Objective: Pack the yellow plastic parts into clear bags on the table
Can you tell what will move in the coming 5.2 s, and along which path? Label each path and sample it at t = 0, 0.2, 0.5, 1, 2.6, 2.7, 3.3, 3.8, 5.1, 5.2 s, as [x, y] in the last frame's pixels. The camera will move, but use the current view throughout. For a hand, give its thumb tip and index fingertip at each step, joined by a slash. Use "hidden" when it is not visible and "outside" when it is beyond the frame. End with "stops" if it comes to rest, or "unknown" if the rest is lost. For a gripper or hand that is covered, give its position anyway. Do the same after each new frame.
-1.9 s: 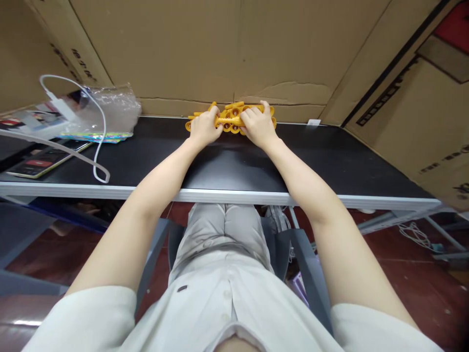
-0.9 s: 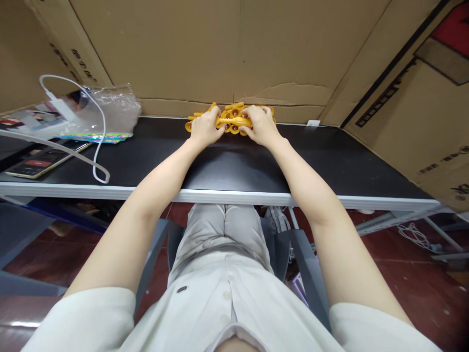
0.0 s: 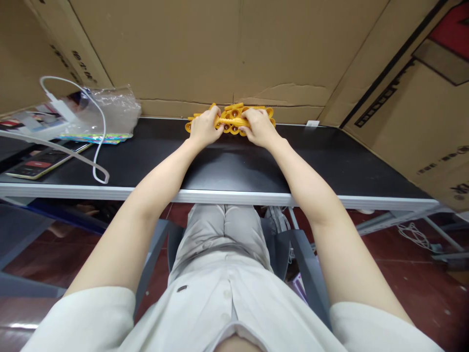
yellow plastic T-shaped part: [232, 121] [232, 121] [233, 121] [234, 121] [234, 122] [234, 122] [233, 123] [236, 124] [248, 95] [239, 92]
right hand: [240, 128]/[237, 122] [239, 127]/[237, 122] [239, 125]/[239, 122] [232, 126]/[243, 125] [237, 130]/[239, 123] [237, 130]/[241, 125] [239, 132]/[239, 123] [239, 132]/[242, 127] [252, 78]/[249, 90] [238, 79]/[239, 86]

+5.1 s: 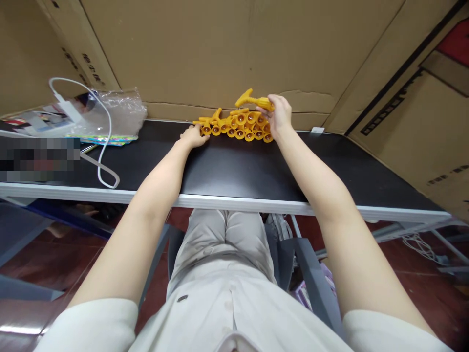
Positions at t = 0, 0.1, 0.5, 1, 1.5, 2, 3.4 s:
yellow plastic T-shaped part: [254, 101] [245, 97] [227, 109] [237, 114] [259, 117] [265, 117] [264, 118]
pile of yellow plastic parts: [238, 126] [238, 126] [238, 126] [250, 125] [272, 128] [283, 129] [283, 129]
right hand: [260, 84]/[256, 96] [245, 84]/[246, 91] [216, 117]/[219, 109] [223, 124]/[228, 113] [248, 127]/[252, 116] [256, 126]/[259, 112] [256, 130]/[257, 114]

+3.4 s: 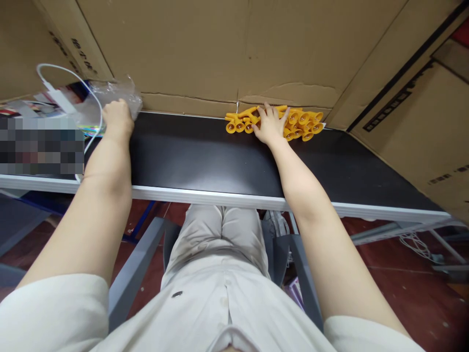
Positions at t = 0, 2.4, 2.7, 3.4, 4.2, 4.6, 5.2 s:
yellow plastic T-shaped part: [262, 111] [247, 102] [225, 119] [227, 134] [225, 128] [233, 129] [217, 131]
clear bag with colorful header: [117, 106] [190, 124] [186, 125] [180, 124] [186, 119] [203, 117] [210, 123]
left hand: [129, 115]/[121, 107] [187, 135]/[194, 133] [192, 132]/[189, 128] [211, 134]/[203, 128] [211, 125]/[210, 124] [225, 131]/[229, 131] [184, 125]/[185, 125]
right hand: [254, 124]/[256, 108] [247, 103]/[253, 106] [232, 121]/[237, 113] [229, 139]/[237, 135] [228, 134]/[233, 129] [227, 136]/[230, 134] [227, 143]/[230, 140]

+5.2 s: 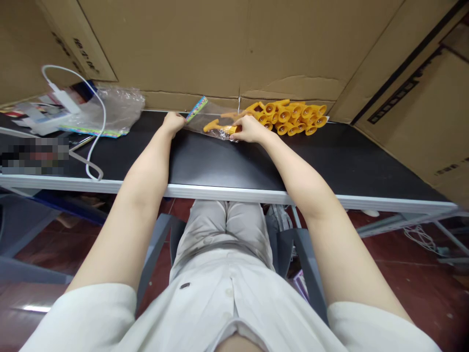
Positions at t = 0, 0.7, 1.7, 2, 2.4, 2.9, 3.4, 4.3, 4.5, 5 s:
yellow plastic T-shaped part: [220, 127] [214, 129] [210, 133] [201, 131] [190, 129] [190, 131] [186, 129] [202, 134] [203, 134] [208, 134]
clear bag with colorful header: [213, 120] [231, 126] [227, 130] [217, 128] [204, 126] [206, 126] [197, 123] [216, 130] stops
yellow plastic T-shaped part: hidden hidden hidden hidden [234, 118] [233, 123] [241, 105] [226, 125] [223, 125] [221, 123]
left hand: [186, 123]/[188, 123] [195, 128]/[198, 121] [203, 125]/[206, 124] [195, 129]/[197, 124] [182, 129]/[184, 123] [182, 129]/[185, 126] [178, 128]/[181, 125] [194, 129]/[199, 125] [196, 130]/[199, 124] [199, 126]/[205, 124]
right hand: [230, 139]/[233, 136] [225, 140]/[227, 135] [219, 137]/[219, 128] [227, 127]/[226, 122] [241, 130]/[236, 115] [242, 132]/[240, 120] [246, 112]/[246, 107] [230, 130]/[233, 121] [228, 133]/[232, 120] [229, 130]/[232, 131]

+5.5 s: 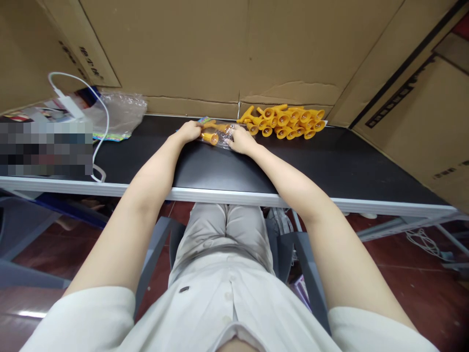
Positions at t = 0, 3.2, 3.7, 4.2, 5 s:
yellow plastic T-shaped part: [208, 138] [196, 135] [196, 136] [200, 139] [202, 141]
yellow plastic T-shaped part: [215, 126] [205, 124] [205, 125] [210, 128] [210, 130]
yellow plastic T-shaped part: hidden [249, 125] [242, 138] [235, 136] [233, 134]
left hand: [200, 132]/[205, 128] [189, 132]/[191, 128] [189, 131]/[189, 127] [198, 132]/[203, 120] [198, 131]/[196, 123]
right hand: [227, 141]/[221, 130] [240, 112]/[236, 94] [247, 144]/[245, 137] [232, 138]/[237, 135] [233, 137]/[235, 133]

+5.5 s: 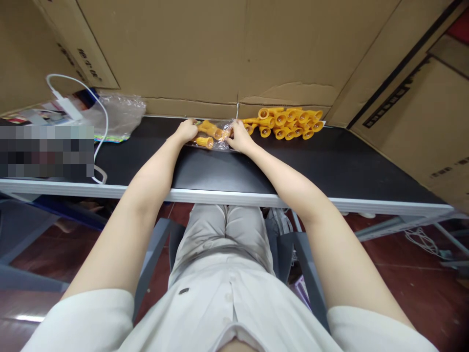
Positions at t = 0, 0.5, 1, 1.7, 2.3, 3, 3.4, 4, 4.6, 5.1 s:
yellow plastic T-shaped part: [224, 134] [222, 134] [222, 135] [218, 137] [216, 134] [217, 136] [217, 137] [215, 137] [218, 138] [219, 137]
yellow plastic T-shaped part: hidden hidden hidden [246, 125] [240, 131] [234, 137] [226, 132] [224, 138] [221, 133] [220, 131]
right hand: [229, 140]/[225, 132] [222, 145]/[218, 146] [231, 136]/[226, 138] [246, 130]/[247, 128] unknown

